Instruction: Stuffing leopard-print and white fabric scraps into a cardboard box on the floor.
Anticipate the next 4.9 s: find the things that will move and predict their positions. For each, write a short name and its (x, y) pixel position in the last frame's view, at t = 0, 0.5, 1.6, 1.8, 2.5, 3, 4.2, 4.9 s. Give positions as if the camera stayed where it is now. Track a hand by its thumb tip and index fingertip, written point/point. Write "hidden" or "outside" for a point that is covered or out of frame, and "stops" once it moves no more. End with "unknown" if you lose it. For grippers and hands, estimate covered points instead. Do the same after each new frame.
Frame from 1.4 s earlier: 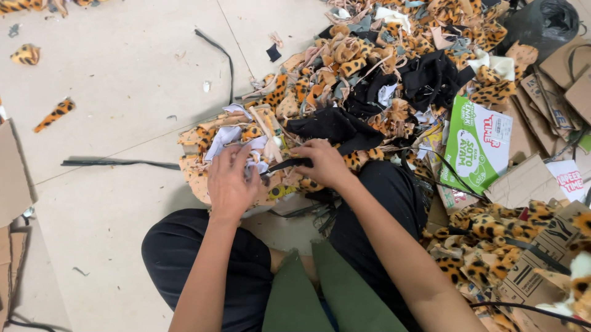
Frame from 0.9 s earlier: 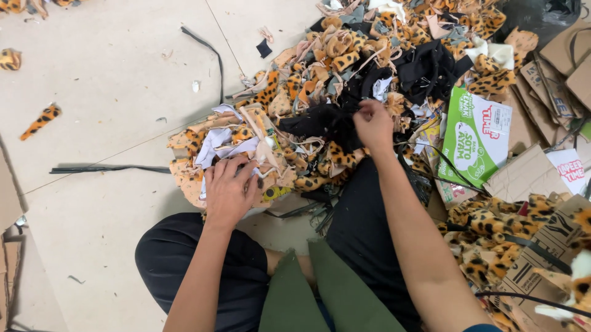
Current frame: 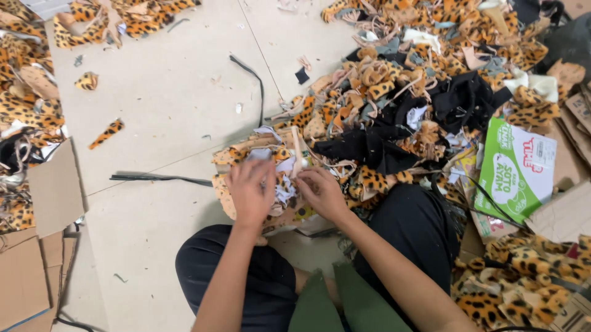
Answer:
large black fabric piece: (360, 148) (360, 148) (360, 148) (360, 148) (360, 148) (360, 148) (376, 152) (379, 126)
bunch of white fabric scraps: (277, 175) (271, 177) (265, 184) (264, 183) (262, 174) stops
left hand: (273, 169)/(274, 164) (271, 135)/(274, 133) (263, 150)/(261, 151) (256, 153)/(252, 144) (283, 179)/(273, 158) (277, 174)/(270, 155) (356, 174)/(363, 157) (345, 125)/(343, 124)
right hand: (299, 180)/(297, 175) (293, 157)/(300, 157) (276, 147)/(279, 154) (280, 146)/(279, 151) (285, 179)/(284, 156) (278, 177)/(282, 159) (400, 154)/(401, 144) (444, 117)/(434, 120)

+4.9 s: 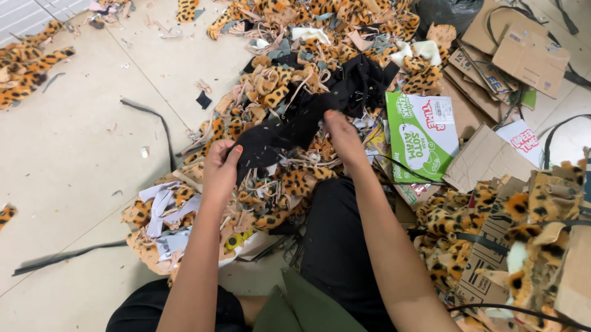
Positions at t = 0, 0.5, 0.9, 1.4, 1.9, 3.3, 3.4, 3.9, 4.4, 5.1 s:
large black fabric piece: (277, 136) (265, 147) stops
leopard-print fabric strip: hidden hidden hidden (289, 199) (249, 222) (140, 201) (139, 200) (141, 198) (141, 194) (146, 195)
left hand: (236, 147)/(235, 146) (257, 208)/(266, 180) (253, 173)/(252, 176) (278, 200)/(277, 199) (251, 213)/(242, 208) (122, 219)/(124, 219) (122, 220)/(124, 221) (123, 229)/(123, 226) (117, 226)/(115, 213) (176, 212)/(167, 194)
right hand: (329, 111)/(328, 114) (278, 199)/(277, 183) (302, 157)/(297, 150) (292, 175)/(278, 172) (251, 219)/(247, 215) (179, 177)/(182, 169) (180, 175)/(182, 170) (182, 175)/(184, 166) (199, 165)/(197, 159) (269, 233)/(264, 213)

